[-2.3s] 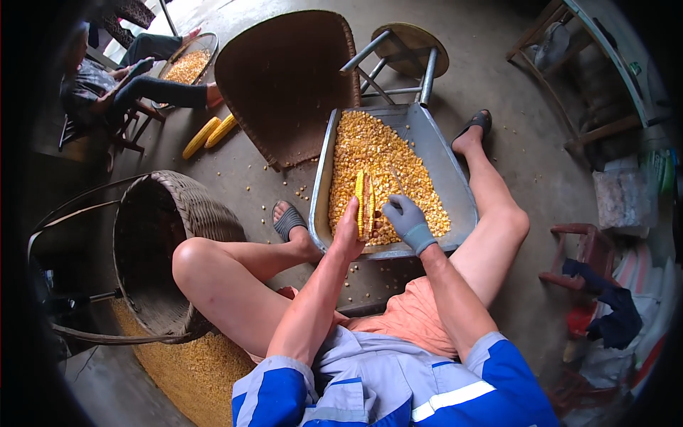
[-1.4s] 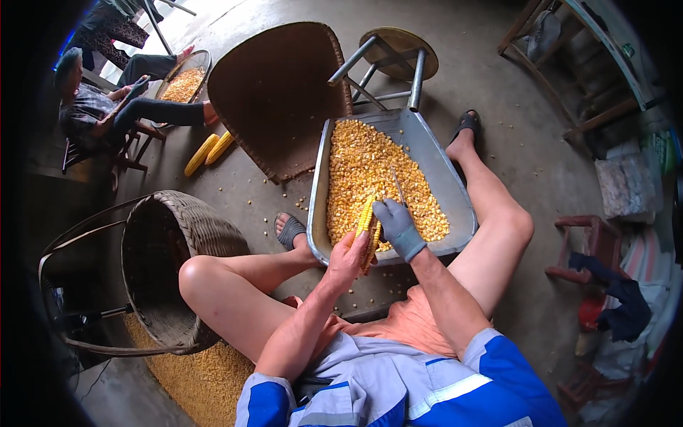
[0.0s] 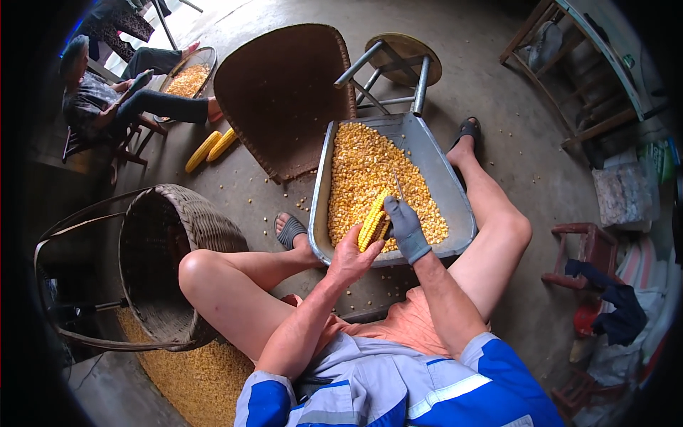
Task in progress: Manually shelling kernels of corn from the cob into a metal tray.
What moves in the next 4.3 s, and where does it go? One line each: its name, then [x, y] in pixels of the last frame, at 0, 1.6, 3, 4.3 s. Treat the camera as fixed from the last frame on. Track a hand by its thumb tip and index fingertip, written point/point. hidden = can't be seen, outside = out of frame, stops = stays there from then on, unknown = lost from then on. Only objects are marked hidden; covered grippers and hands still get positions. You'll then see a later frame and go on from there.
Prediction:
partly shelled corn cob: [375, 220] [379, 216] [373, 214] [365, 209]
right hand: [387, 201]/[381, 210] [383, 213]/[382, 212] [368, 232]/[377, 211] [370, 229]/[367, 210]

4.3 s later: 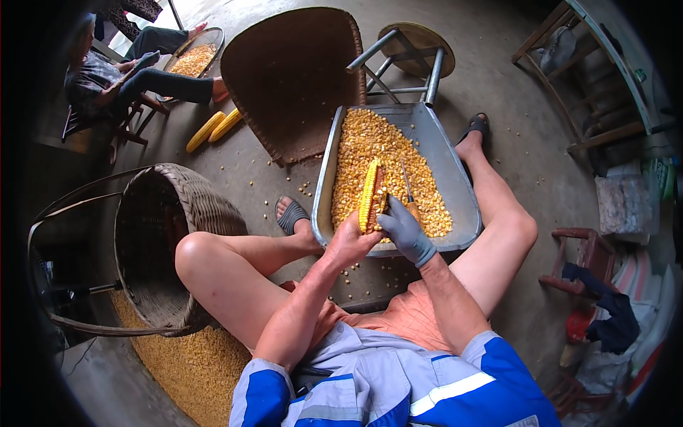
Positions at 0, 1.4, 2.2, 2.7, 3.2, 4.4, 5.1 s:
partly shelled corn cob: [372, 196] [372, 196] [379, 200] [376, 197] [382, 201] [386, 209] [390, 211]
left hand: [386, 232]/[377, 222] [376, 231]/[368, 215] [387, 233]/[374, 209] [387, 228]/[374, 208] [388, 234]/[376, 211] [387, 245]/[380, 215] [389, 248]/[383, 218]
right hand: [377, 218]/[374, 198] [375, 218]/[390, 198] [374, 206]/[381, 208] [370, 206]/[374, 205] [381, 202]/[383, 209] [390, 192]/[393, 205] [407, 188]/[404, 197]

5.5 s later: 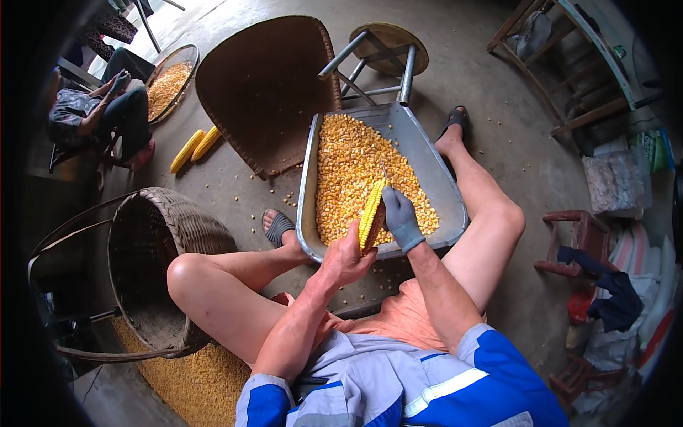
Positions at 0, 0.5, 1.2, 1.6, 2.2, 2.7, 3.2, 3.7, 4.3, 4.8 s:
partly shelled corn cob: [372, 216] [373, 215] [365, 212] [365, 209] [360, 206] [359, 205] [359, 204] [355, 205] stops
left hand: [369, 252]/[360, 221] [366, 249]/[360, 217] [367, 249]/[354, 217] [367, 242]/[355, 214] [367, 238]/[353, 212] [369, 237]/[356, 214] [369, 237]/[355, 215] [364, 236]/[352, 213] [361, 233]/[351, 213] [357, 234]/[347, 212]
right hand: [386, 189]/[382, 201] [381, 188]/[382, 202] [365, 195]/[374, 206] [372, 194]/[376, 204] [359, 202]/[366, 207] [371, 200]/[372, 204] [360, 209]/[368, 205] [354, 218]/[365, 221] [353, 221]/[361, 219] [348, 225]/[356, 215]

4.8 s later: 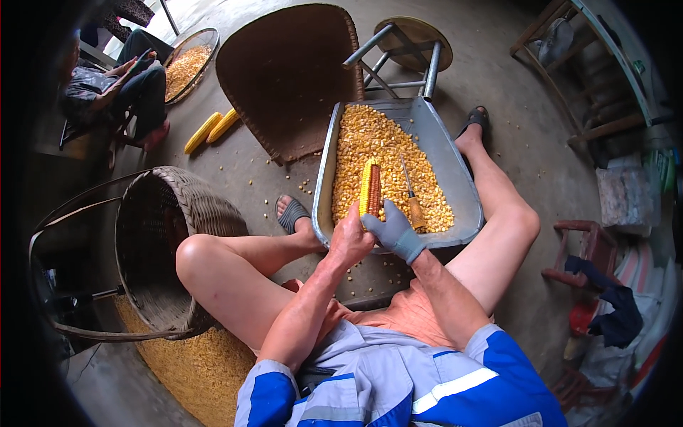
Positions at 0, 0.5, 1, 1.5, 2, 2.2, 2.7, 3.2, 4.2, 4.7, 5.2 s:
partly shelled corn cob: [370, 193] [370, 193] [370, 191] [391, 199] [391, 197] [383, 198] [372, 196] [375, 193] [371, 199] [377, 196] [372, 202]
left hand: [374, 225]/[365, 202] [374, 223]/[367, 201] [380, 219]/[371, 199] [366, 201]/[386, 214] [387, 214]/[387, 229] [387, 218]/[386, 225] [383, 214]/[380, 214] [382, 219]/[376, 224] [370, 213]/[370, 219] [380, 213]/[375, 217] [372, 204]/[372, 215]
right hand: [365, 215]/[373, 206] [362, 218]/[373, 208] [375, 208]/[375, 209] [408, 182]/[394, 178] [393, 191]/[381, 194] [392, 195]/[375, 199] [366, 230]/[386, 198] [372, 224]/[386, 209] [365, 230]/[375, 215] [369, 227]/[379, 221] [367, 232]/[377, 221]

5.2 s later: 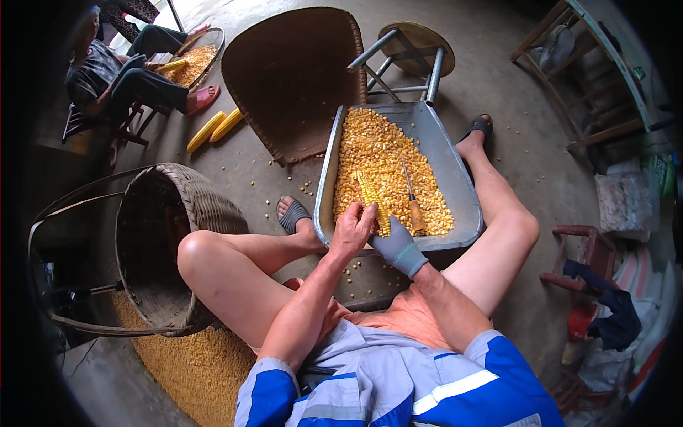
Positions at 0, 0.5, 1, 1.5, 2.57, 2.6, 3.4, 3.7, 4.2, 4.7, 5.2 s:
partly shelled corn cob: [372, 204] [374, 203] [375, 208] [374, 215] [379, 209] [380, 208] [385, 204] [385, 204] [371, 205] [402, 219] [408, 219]
left hand: [373, 205]/[372, 216] [359, 202]/[365, 215] [363, 203]/[368, 213] [363, 201]/[365, 213] [379, 209]/[378, 219] [380, 209]/[379, 219] [381, 213]/[379, 223] [387, 221]/[381, 225] [368, 208]/[375, 216] [394, 222]/[395, 239] [393, 223]/[399, 240]
right hand: [368, 234]/[377, 223] [368, 230]/[374, 222] [368, 239]/[377, 232] [369, 241]/[386, 223] [377, 235]/[389, 224] [378, 234]/[389, 224] [376, 230]/[388, 223] [379, 230]/[392, 222] [384, 224]/[384, 218] [411, 196]/[398, 202] [423, 189]/[410, 192]

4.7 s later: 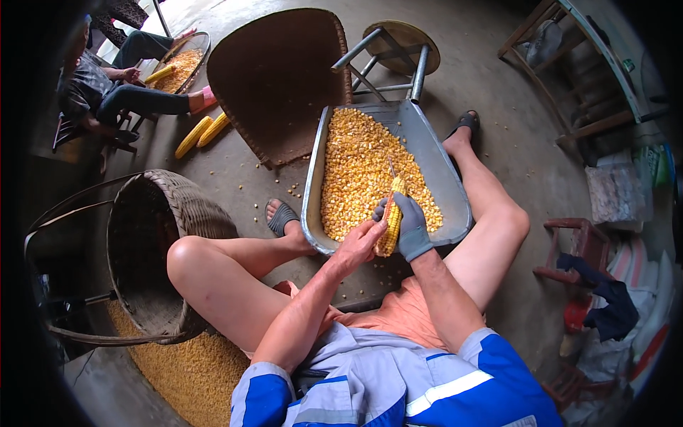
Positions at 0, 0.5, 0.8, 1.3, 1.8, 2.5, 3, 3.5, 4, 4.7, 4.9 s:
partly shelled corn cob: [391, 218] [396, 218] [397, 218] [391, 222] [384, 227] [364, 210] [359, 211] [358, 214] [361, 215] stops
left hand: [382, 222]/[384, 238] [381, 222]/[389, 240] [385, 226]/[388, 240] [386, 227]/[388, 240] [386, 224]/[383, 234] [356, 205]/[363, 222] [352, 200]/[358, 216] [356, 201]/[355, 219] [349, 206]/[352, 217] [349, 198]/[354, 215] [349, 200]/[354, 213]
right hand: [398, 195]/[386, 201] [410, 187]/[398, 191] [409, 188]/[398, 194] [397, 194]/[389, 198] [389, 200]/[381, 207] [364, 220]/[364, 217] [361, 236]/[371, 217] [361, 239]/[371, 215] [362, 237]/[370, 218] [362, 241]/[373, 219] [364, 239]/[375, 219]

